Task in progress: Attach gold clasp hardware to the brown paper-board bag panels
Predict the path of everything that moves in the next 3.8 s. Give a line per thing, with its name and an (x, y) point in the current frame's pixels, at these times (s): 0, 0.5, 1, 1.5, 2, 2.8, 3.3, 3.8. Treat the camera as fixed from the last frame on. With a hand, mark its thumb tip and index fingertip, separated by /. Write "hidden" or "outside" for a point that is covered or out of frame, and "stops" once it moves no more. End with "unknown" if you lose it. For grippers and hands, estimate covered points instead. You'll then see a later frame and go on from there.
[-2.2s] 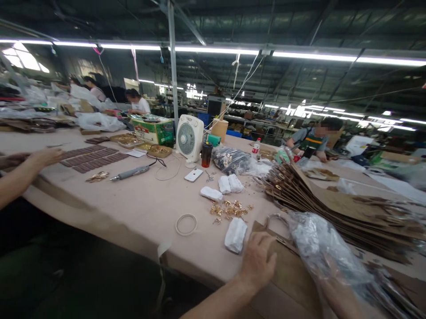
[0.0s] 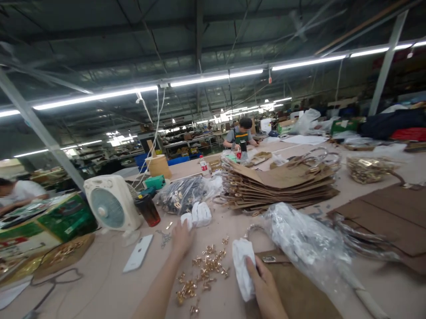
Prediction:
white wrapped packet: (244, 268) (246, 269) (243, 268) (238, 266) (310, 296) (323, 302) (276, 250) (250, 222)
left hand: (192, 230)/(186, 219) (248, 252)/(239, 240) unknown
right hand: (245, 258)/(240, 254) (252, 259)/(246, 265) (250, 272)/(248, 257) (255, 271)/(248, 259) (313, 297)/(295, 277) outside/(317, 280) outside outside

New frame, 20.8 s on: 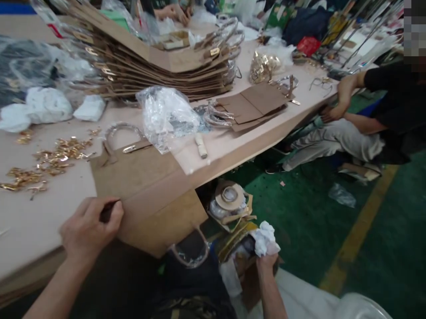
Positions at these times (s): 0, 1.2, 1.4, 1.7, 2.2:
left hand: (116, 203)/(111, 199) (63, 217)/(49, 196) (88, 191)/(73, 171) (90, 176)/(84, 161) (89, 173)/(86, 159)

